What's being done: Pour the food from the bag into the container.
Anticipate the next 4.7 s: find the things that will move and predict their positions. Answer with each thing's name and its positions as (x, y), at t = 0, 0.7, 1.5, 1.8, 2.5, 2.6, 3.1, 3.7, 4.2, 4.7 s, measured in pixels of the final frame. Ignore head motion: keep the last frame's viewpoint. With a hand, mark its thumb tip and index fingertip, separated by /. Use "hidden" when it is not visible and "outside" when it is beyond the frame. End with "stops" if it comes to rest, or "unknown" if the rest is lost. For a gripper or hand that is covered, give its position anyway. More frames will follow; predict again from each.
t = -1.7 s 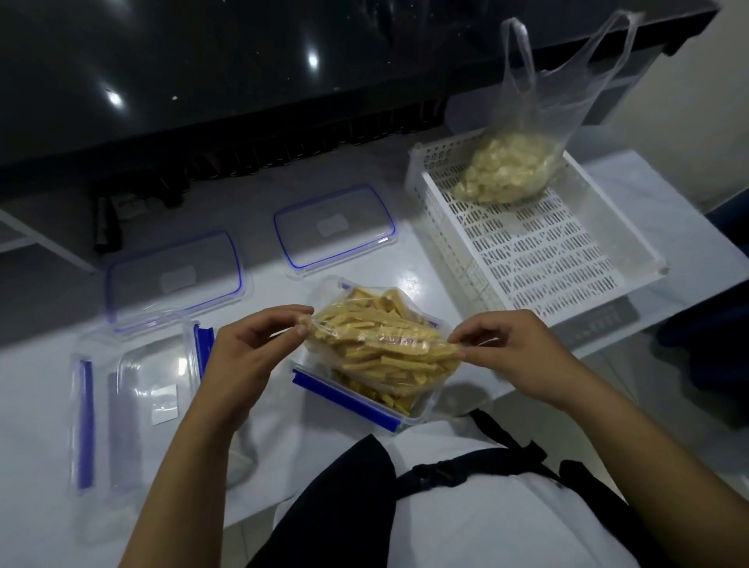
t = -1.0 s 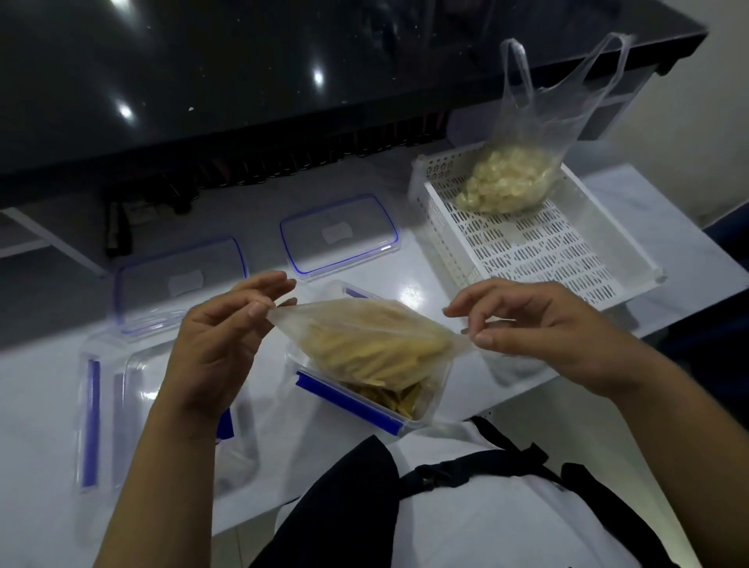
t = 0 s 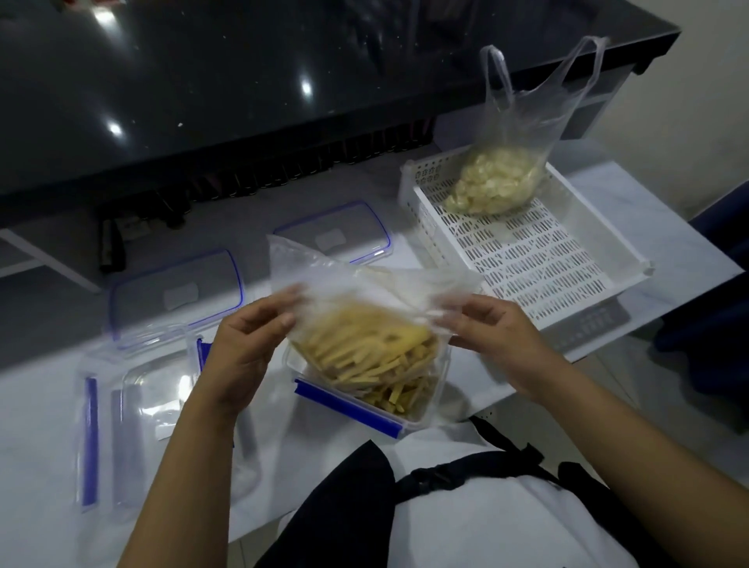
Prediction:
clear plastic bag for yellow sticks: (367, 312) (371, 280) (379, 259) (375, 266) (401, 246) (397, 250) (402, 246) stops
single yellow food stick: hidden hidden hidden hidden (292, 479) (292, 479) (292, 479) (299, 458) (374, 405) hidden
left hand: (293, 313)/(300, 292) (298, 302)/(302, 286) (293, 298)/(299, 295) (306, 318)/(304, 294) (307, 301)/(315, 292) (309, 307)/(317, 296) (280, 374)/(279, 357) (299, 484)/(293, 437) (364, 418)/(368, 374) (338, 332)/(329, 311)
right hand: (444, 317)/(433, 302) (445, 304)/(437, 291) (448, 306)/(439, 299) (430, 330)/(428, 314) (450, 322)/(447, 314) (450, 322)/(447, 314) (436, 335)/(446, 296) (390, 433)/(370, 355) (448, 380)/(436, 351) (467, 352)/(470, 322)

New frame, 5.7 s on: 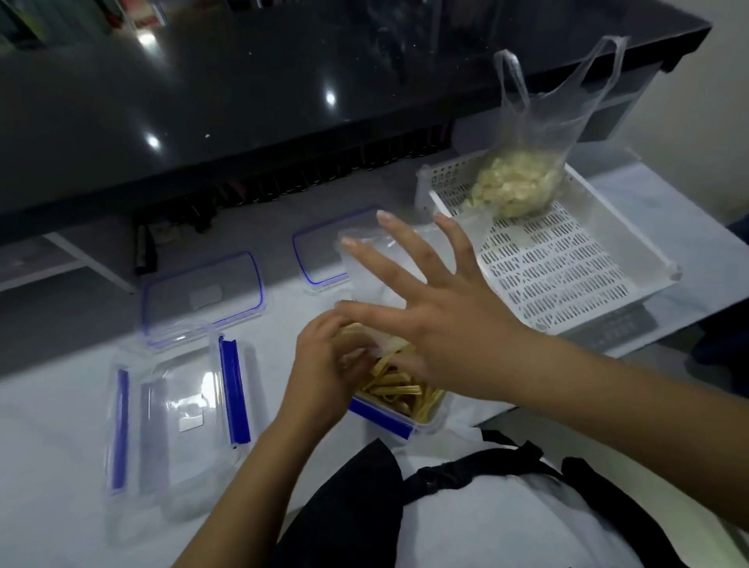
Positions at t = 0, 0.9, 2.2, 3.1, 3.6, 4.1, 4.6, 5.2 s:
clear plastic bag for yellow sticks: (392, 263) (424, 314) (411, 304) (410, 256) (406, 254) (394, 252) (378, 240) (363, 213)
left hand: (369, 348)/(380, 338) (319, 332)/(322, 330) (315, 315)/(320, 321) (366, 293)/(369, 265) (349, 295)/(349, 268) (328, 282)/(320, 256) (307, 270)/(297, 245) (286, 260)/(273, 218)
right hand: (383, 345)/(345, 306) (453, 342)/(453, 342) (440, 309)/(438, 308) (472, 273)/(504, 218) (452, 312)/(453, 309) (440, 301)/(435, 299) (434, 288)/(426, 283) (436, 262)/(431, 257)

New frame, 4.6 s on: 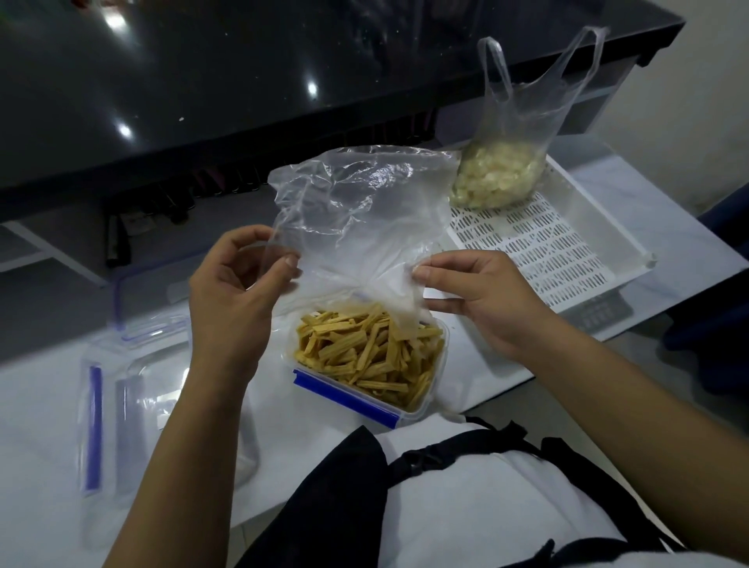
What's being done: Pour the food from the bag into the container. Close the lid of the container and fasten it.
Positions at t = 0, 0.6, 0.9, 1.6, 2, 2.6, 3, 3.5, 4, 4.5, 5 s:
clear plastic bag for yellow sticks: (363, 228) (347, 201) (366, 211) (557, 225) (580, 252) (533, 256) (545, 249) stops
clear container with blue clips: (367, 357) (367, 357) (367, 357) (367, 357) (367, 357) (367, 357) (367, 357) (375, 348) (331, 378) stops
left hand: (290, 258)/(279, 232) (268, 248)/(253, 203) (287, 241)/(272, 197) (520, 163)/(546, 114) (607, 205)/(589, 160) (527, 238)/(500, 213) (396, 337)/(344, 322) (331, 367)/(341, 351) (242, 381)/(253, 368) (244, 410)/(247, 393) (258, 413)/(263, 393)
right hand: (420, 275)/(411, 271) (421, 249)/(416, 244) (444, 246)/(439, 242) (612, 272)/(618, 276) (634, 232)/(639, 203) (557, 244)/(537, 217) (511, 297)/(459, 261) (395, 263)/(377, 268) (343, 303)/(330, 305) (354, 266)/(345, 261) (345, 218)/(341, 213)

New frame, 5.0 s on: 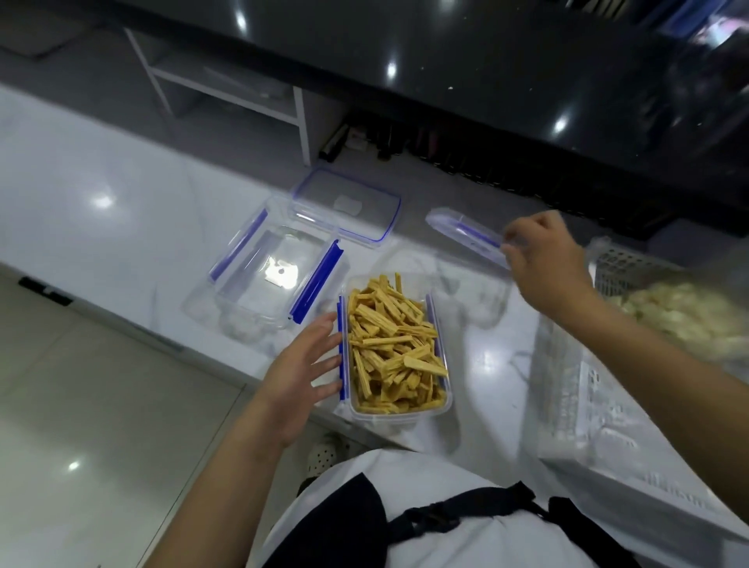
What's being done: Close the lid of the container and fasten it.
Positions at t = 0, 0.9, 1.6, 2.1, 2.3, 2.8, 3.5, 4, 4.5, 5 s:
clear container with blue clips: (393, 349) (414, 351) (414, 351) (409, 349) (409, 349) (411, 351) (413, 351) (422, 330) stops
clear lid with blue rim: (477, 239) (424, 321) (439, 332) (426, 338) (436, 351) (430, 347) (438, 311) (498, 410) (486, 394) (472, 371)
left hand: (334, 321)/(345, 313) (370, 290)/(369, 253) (351, 295)/(347, 272) (367, 367)/(363, 336) (367, 362)/(364, 335) (366, 363)/(365, 333) (371, 369)/(370, 340) (386, 357)/(377, 326) stops
right hand: (506, 244)/(506, 238) (482, 285)/(472, 277) (387, 359)/(435, 270) (366, 351)/(412, 286) (378, 364)/(425, 302) (373, 367)/(413, 305) (381, 323)/(427, 257) (444, 435)/(470, 353) (433, 415)/(464, 338) (423, 393)/(453, 319)

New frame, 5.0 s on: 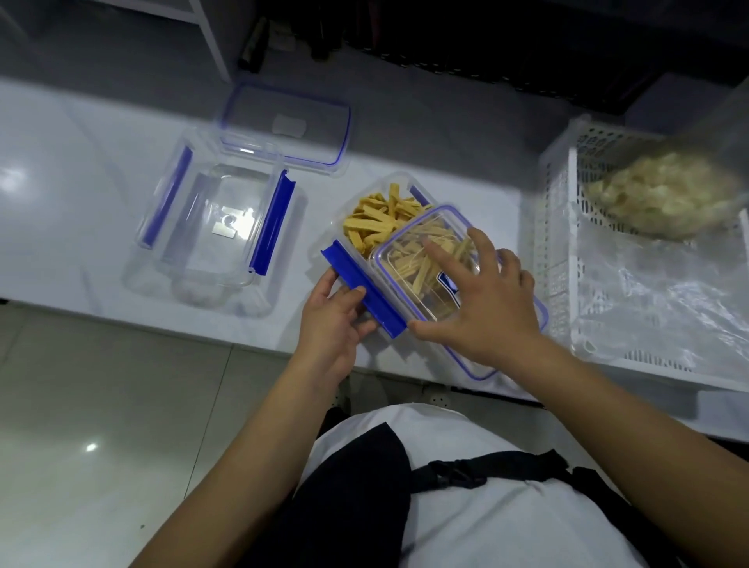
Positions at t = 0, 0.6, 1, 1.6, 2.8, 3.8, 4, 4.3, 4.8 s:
clear container with blue clips: (399, 255) (403, 254) (401, 255) (400, 254) (391, 276) (395, 274) (397, 273) (397, 273) (420, 250)
clear lid with blue rim: (459, 289) (435, 251) (449, 285) (410, 246) (395, 268) (398, 269) (398, 270) (397, 269) (421, 245)
left hand: (366, 287)/(352, 260) (365, 287)/(352, 258) (366, 288)/(350, 259) (356, 282)/(348, 250) (353, 272)/(333, 232) (372, 290)/(338, 233) (367, 293)/(335, 235) (368, 289)/(334, 233) (387, 263)/(362, 209)
right hand: (411, 323)/(431, 238) (385, 283)/(405, 207) (403, 315)/(428, 233) (356, 269)/(387, 193) (420, 311)/(392, 237) (428, 259)/(436, 244) (427, 258)/(435, 249) (425, 251)/(436, 246) (454, 222)/(462, 212)

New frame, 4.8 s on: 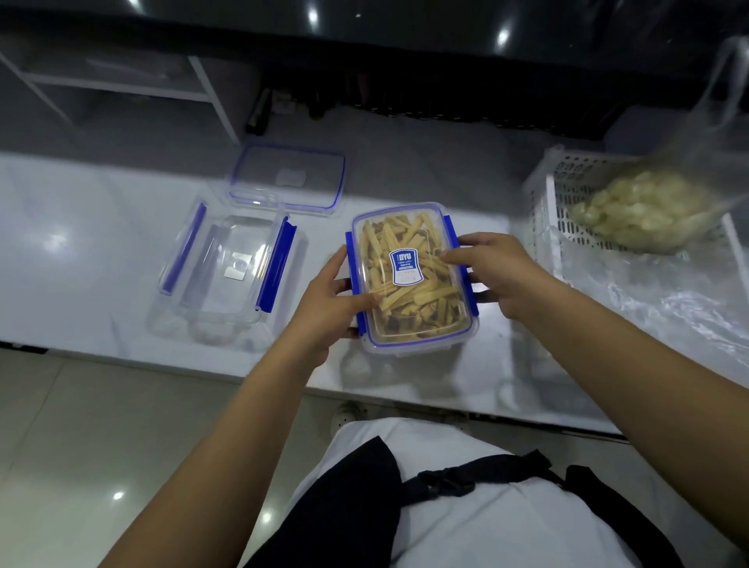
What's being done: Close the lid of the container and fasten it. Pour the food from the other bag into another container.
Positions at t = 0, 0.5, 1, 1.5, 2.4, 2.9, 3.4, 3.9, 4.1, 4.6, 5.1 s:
clear container with blue clips: (411, 280) (421, 265) (427, 267) stops
clear lid with blue rim: (411, 275) (424, 258) stops
handled plastic bag of pale food chunks: (653, 201) (653, 201) (653, 201) (653, 201) (697, 180) (674, 144) (305, 291) (192, 297) (257, 256) (314, 239) (314, 246)
left hand: (379, 294)/(355, 246) (402, 275)/(393, 231) (594, 197)/(631, 124) outside outside unknown
right hand: (438, 252)/(446, 242) (432, 296)/(444, 250) (647, 329)/(681, 297) (697, 354)/(721, 315) outside outside/(637, 171) (351, 350)/(271, 333) (140, 388)/(151, 349) (246, 277)/(251, 265) (308, 215)/(300, 205) (278, 198)/(292, 182)

